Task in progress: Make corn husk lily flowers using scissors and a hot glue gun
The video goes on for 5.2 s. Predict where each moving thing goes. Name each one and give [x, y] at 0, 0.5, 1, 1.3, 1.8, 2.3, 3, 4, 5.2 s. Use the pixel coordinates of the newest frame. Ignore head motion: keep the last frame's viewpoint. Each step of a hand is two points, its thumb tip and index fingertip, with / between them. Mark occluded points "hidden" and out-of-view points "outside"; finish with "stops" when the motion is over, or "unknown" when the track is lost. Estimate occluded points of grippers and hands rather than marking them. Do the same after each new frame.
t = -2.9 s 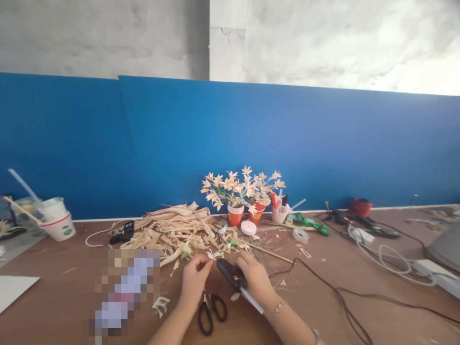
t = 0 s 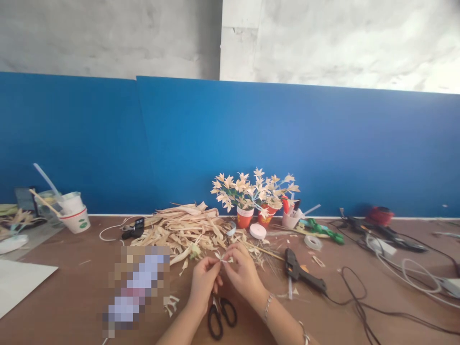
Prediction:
corn husk lily flower: [220, 258] [221, 259] [221, 259] [220, 259] [221, 258] [226, 265] [223, 264] [221, 263] [226, 270]
left hand: [223, 260]/[221, 266] [224, 263]/[221, 267] [225, 265]/[223, 267] [224, 265]/[223, 268] [223, 263]/[223, 267] [230, 269]/[228, 267] [224, 266]/[224, 268] [220, 265]/[223, 271] [226, 273]/[229, 284]
right hand: [229, 263]/[225, 263] [230, 265]/[225, 264] [229, 265]/[224, 264] [229, 265]/[223, 263] [229, 257]/[231, 265] [232, 262]/[232, 269] [225, 264]/[227, 273] [227, 265]/[229, 269] [228, 266]/[228, 266]

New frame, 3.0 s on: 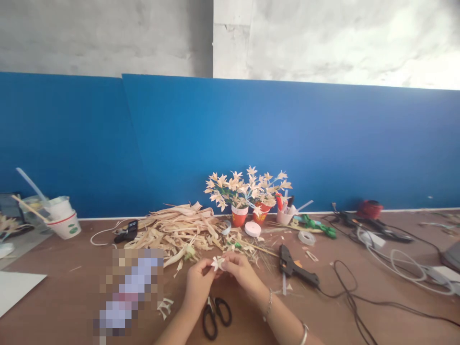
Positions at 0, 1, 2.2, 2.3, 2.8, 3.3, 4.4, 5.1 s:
left hand: [219, 265]/[220, 267] [215, 265]/[219, 270] [222, 272]/[224, 283] [221, 273]/[224, 283] [220, 273]/[223, 282] [216, 271]/[220, 279] stops
right hand: [220, 263]/[222, 272] [222, 264]/[224, 268] [223, 265]/[223, 265] [223, 264]/[226, 266] [221, 264]/[222, 265] [225, 260]/[224, 262] [221, 272]/[220, 269] [225, 269]/[220, 269]

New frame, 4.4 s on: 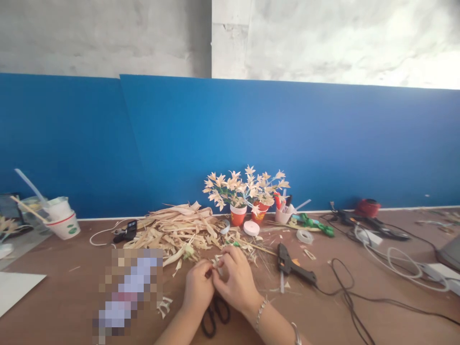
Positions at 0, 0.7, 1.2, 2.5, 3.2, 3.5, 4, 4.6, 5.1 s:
corn husk lily flower: [216, 265] [218, 261] [213, 259] [221, 273] [221, 272] [222, 273] [220, 273] [215, 261] [217, 261]
left hand: [212, 271]/[217, 277] [215, 267]/[218, 277] [212, 264]/[214, 271] [225, 277]/[226, 284] [221, 275]/[223, 284] [220, 275]/[223, 285] [219, 277]/[223, 286] [213, 266]/[216, 273] [215, 267]/[219, 266]
right hand: [220, 271]/[219, 268] [224, 268]/[219, 269] [223, 271]/[216, 268] [224, 270]/[224, 269] [223, 271]/[223, 269] [222, 273]/[224, 270] [221, 271]/[224, 269] [225, 262]/[225, 261] [225, 262]/[224, 264]

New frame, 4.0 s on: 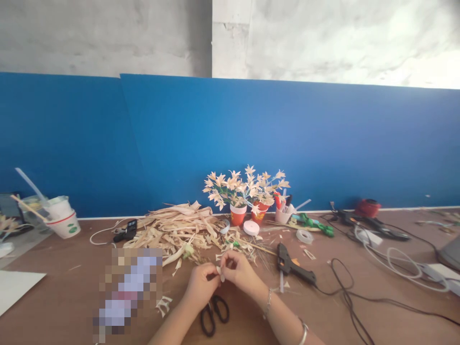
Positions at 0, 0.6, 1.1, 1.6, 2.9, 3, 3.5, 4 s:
corn husk lily flower: [220, 272] [215, 260] [216, 261] [214, 259] [217, 267] [216, 266] [214, 262] [224, 281]
left hand: [218, 276]/[222, 285] [212, 265]/[215, 272] [215, 267]/[219, 266] [213, 263]/[216, 263] [216, 269]/[217, 275] [215, 267]/[217, 274] [213, 265]/[215, 270] [225, 280]/[222, 288]
right hand: [220, 270]/[223, 269] [224, 261]/[224, 261] [224, 261]/[224, 264] [223, 258]/[224, 263] [223, 261]/[222, 264] [223, 260]/[222, 262] [218, 262]/[222, 273] [223, 278]/[223, 276]

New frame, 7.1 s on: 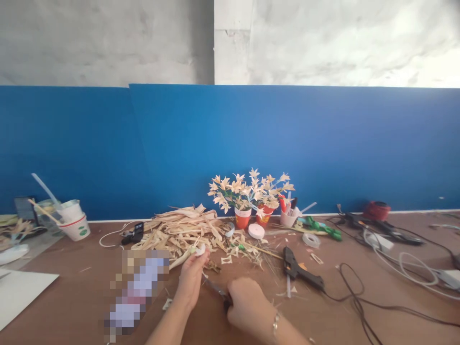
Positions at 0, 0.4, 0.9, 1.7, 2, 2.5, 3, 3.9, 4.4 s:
black-handled scissors: [224, 296] [230, 290] [227, 284] [225, 303] [224, 309] stops
corn husk lily flower: [201, 250] [194, 248] [196, 249] [203, 253] [219, 263] [227, 271] [248, 248] [238, 241] [238, 241]
long greenish corn husk strip: [183, 258] [183, 258] [183, 258] [183, 258] [183, 258] [183, 258] [183, 258] [182, 259] [200, 252]
left hand: [207, 253]/[207, 250] [201, 249]/[203, 246] [203, 251]/[204, 245] [209, 256]/[206, 251] [219, 266]/[220, 268] [222, 276]/[227, 277] [225, 277]/[228, 282] [205, 265]/[207, 280] [197, 255]/[197, 254]
right hand: [237, 311]/[230, 305] [230, 298]/[227, 292] [224, 286]/[222, 288] [233, 314]/[229, 304] [235, 321]/[227, 306] [231, 273]/[234, 282] [253, 250]/[252, 255] [205, 249]/[204, 253] [203, 251]/[207, 253]

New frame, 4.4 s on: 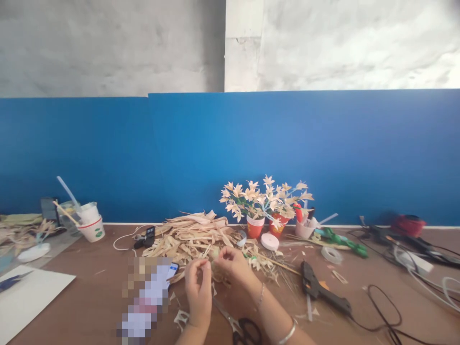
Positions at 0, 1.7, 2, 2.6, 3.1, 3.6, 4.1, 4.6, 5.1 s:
black-handled scissors: [239, 329] [239, 329] [239, 329] [239, 329] [239, 329] [231, 315] [228, 292] [223, 274] [222, 272]
long greenish corn husk strip: [211, 262] [301, 259] hidden hidden hidden hidden hidden hidden hidden
left hand: [208, 265]/[207, 263] [197, 261]/[196, 262] [196, 262]/[195, 265] [213, 264]/[212, 269] [205, 259]/[203, 260] [196, 257]/[200, 249] [192, 257]/[195, 250] [198, 261]/[200, 254] [199, 263]/[202, 257]
right hand: [214, 260]/[218, 262] [336, 250]/[338, 248] unknown

